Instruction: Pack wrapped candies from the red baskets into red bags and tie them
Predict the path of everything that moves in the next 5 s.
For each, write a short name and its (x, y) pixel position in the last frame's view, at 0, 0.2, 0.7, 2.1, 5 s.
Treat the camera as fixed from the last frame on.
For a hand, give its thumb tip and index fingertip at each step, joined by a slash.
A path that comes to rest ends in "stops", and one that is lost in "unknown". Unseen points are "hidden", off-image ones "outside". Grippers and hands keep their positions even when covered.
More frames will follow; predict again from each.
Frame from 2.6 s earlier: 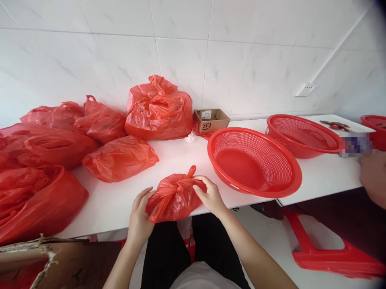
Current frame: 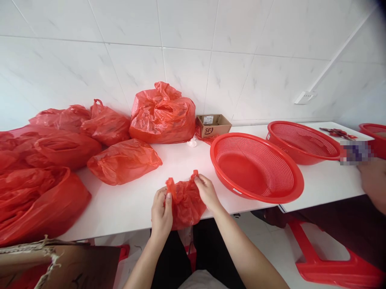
small red plastic bag: (185, 204) (185, 203) (182, 205) (171, 197) hidden
left hand: (169, 193)/(175, 192) (164, 183)/(172, 189) (180, 177)/(175, 181) (169, 189)/(168, 183) (109, 154)/(111, 149)
right hand: (194, 177)/(190, 182) (196, 166)/(195, 173) (168, 170)/(165, 172) (177, 182)/(171, 179) (211, 208)/(205, 200)

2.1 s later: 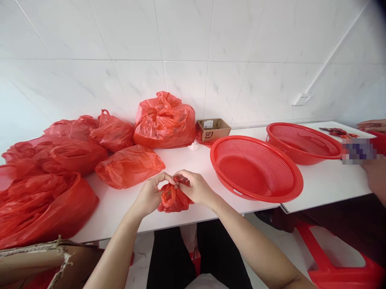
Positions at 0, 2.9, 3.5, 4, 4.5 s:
red plastic basket: (256, 169) (256, 169) (249, 176) (247, 176) (253, 173)
red plastic basket: (303, 143) (303, 143) (303, 143) (305, 141) (318, 141)
left hand: (172, 191)/(171, 185) (118, 159)/(120, 154) (200, 173)/(195, 167) (211, 194)/(201, 169) (218, 195)/(201, 177)
right hand: (179, 184)/(173, 181) (212, 208)/(207, 200) (252, 219)/(240, 208) (297, 157)/(310, 150) (311, 161)/(314, 160)

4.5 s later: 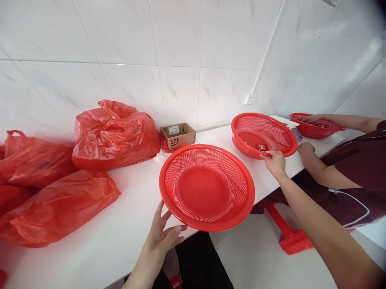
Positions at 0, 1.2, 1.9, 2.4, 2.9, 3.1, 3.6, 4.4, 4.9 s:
small red plastic bag: (60, 207) (60, 206) (97, 225) (121, 220) (99, 248) (91, 262) (116, 255) (140, 247) (148, 251)
red plastic basket: (206, 187) (251, 145) stops
red plastic basket: (264, 136) (220, 179) (196, 178) stops
red and yellow candy packet: hidden (213, 183) (199, 181) (199, 181) (199, 181) (199, 181) (199, 181) (192, 177) (187, 175)
dark red and white candy packet: hidden (232, 183) (215, 183) stops
left hand: (178, 218)/(163, 197) (108, 207)/(97, 198) (123, 264)/(116, 241) (100, 260)/(99, 235) unknown
right hand: (262, 154)/(264, 152) (247, 199)/(248, 193) (198, 239)/(196, 224) (131, 254)/(128, 249) (155, 214)/(144, 202) (142, 219)/(136, 210) (156, 250)/(145, 245) (173, 200)/(164, 185) (193, 183)/(181, 172)

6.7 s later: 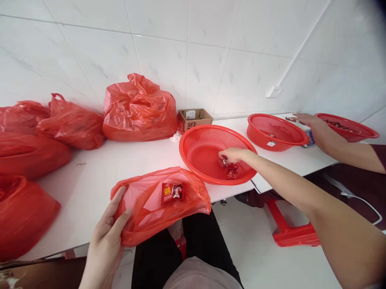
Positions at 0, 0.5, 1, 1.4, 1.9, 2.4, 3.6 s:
dark red and white candy packet: (224, 161) (152, 202) (151, 203) (150, 205) stops
small orange-red wrapped candy: hidden (234, 163) (229, 157) (226, 153) (227, 165) (215, 164) hidden
red candy packet: (232, 173) (232, 173) (232, 173) (232, 173) (232, 173) (232, 173) (161, 188)
right hand: (227, 164)/(224, 160) (152, 195)/(151, 177) (232, 177)/(227, 167) (228, 162)/(224, 158) (231, 174)/(231, 171) (219, 170)/(220, 166) (193, 163)/(193, 160)

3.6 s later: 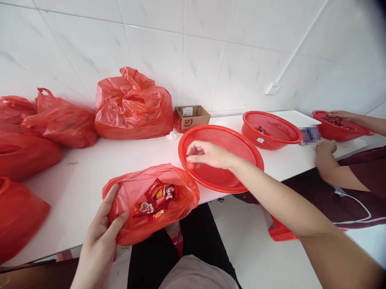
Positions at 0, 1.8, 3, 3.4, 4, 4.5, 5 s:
small red plastic bag: (151, 203) (123, 212) (130, 190) (147, 190) (154, 169) (160, 171) (149, 187)
right hand: (188, 162)/(189, 159) (161, 110)/(156, 98) (127, 157)/(134, 156) (138, 143)/(126, 134) (162, 124)/(168, 134) (141, 123)/(148, 130) (156, 169)/(162, 155)

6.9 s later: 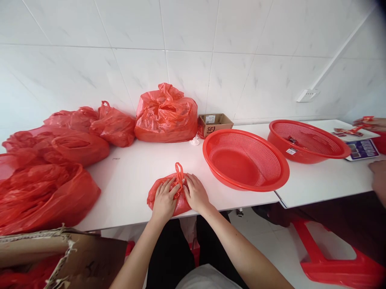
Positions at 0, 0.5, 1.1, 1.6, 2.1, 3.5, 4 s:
small red plastic bag: (172, 195) (172, 195) (177, 192) (176, 193) (182, 188) (174, 176) (177, 189)
left hand: (174, 194)/(180, 184) (175, 193)/(181, 184) (172, 185)/(177, 174) (172, 194)/(178, 181) (171, 200)/(182, 194) (175, 169)/(174, 168) (167, 172)/(170, 170)
right hand: (185, 186)/(183, 177) (185, 186)/(183, 178) (172, 172)/(175, 172) (175, 160)/(173, 158) (177, 139)/(175, 142) (182, 170)/(178, 161) (179, 182)/(173, 179)

